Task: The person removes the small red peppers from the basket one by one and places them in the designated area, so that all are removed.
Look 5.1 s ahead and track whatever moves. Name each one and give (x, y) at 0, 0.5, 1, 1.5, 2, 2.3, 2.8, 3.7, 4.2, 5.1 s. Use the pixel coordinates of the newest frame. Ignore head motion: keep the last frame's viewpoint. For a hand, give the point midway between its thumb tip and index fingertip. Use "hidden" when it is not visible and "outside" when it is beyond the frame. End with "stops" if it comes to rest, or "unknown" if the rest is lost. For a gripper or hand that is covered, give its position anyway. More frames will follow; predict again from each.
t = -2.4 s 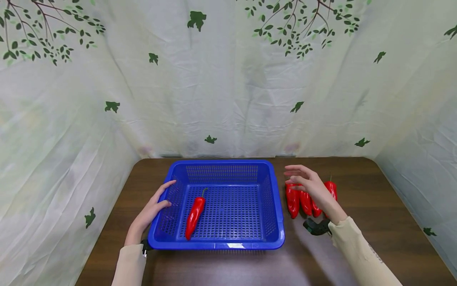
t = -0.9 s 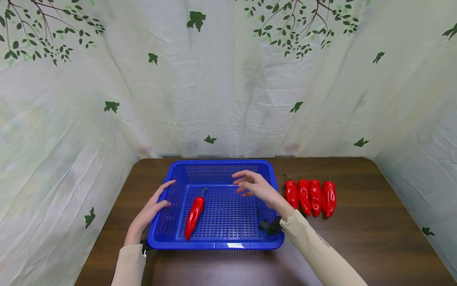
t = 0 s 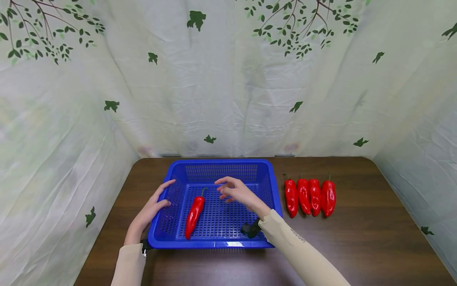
small red pepper: (195, 215) (195, 215) (195, 215) (195, 215) (193, 215) (193, 215) (194, 212) (198, 212) (203, 211) (212, 204)
right hand: (212, 187) (204, 193) (196, 197) (193, 200) (190, 203) (190, 203) (192, 200) (194, 197) (195, 196) (204, 187)

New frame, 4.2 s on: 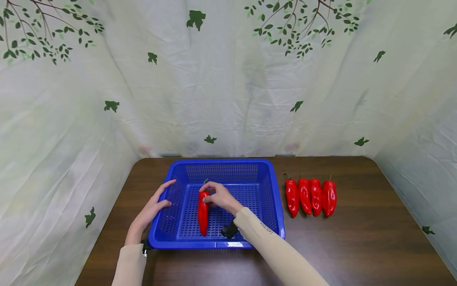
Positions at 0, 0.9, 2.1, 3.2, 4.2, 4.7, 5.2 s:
small red pepper: (204, 211) (213, 204) (229, 195) (250, 190) (267, 187) (277, 187) (291, 190)
right hand: (195, 197) (205, 188) (220, 178) (242, 172) (259, 168) (270, 168) (283, 168)

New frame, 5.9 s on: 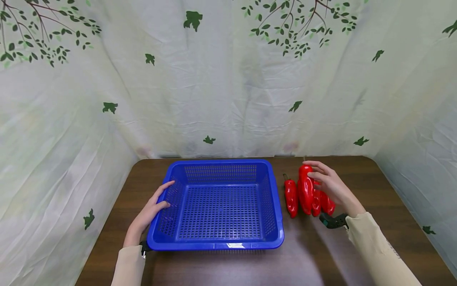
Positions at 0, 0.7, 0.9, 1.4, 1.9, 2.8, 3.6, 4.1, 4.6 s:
small red pepper: (306, 189) (321, 189) (324, 190) (336, 191) (344, 194) (347, 200) (342, 200) stops
right hand: (298, 168) (313, 169) (317, 169) (329, 172) (337, 174) (339, 181) (335, 182) (335, 183) (338, 178)

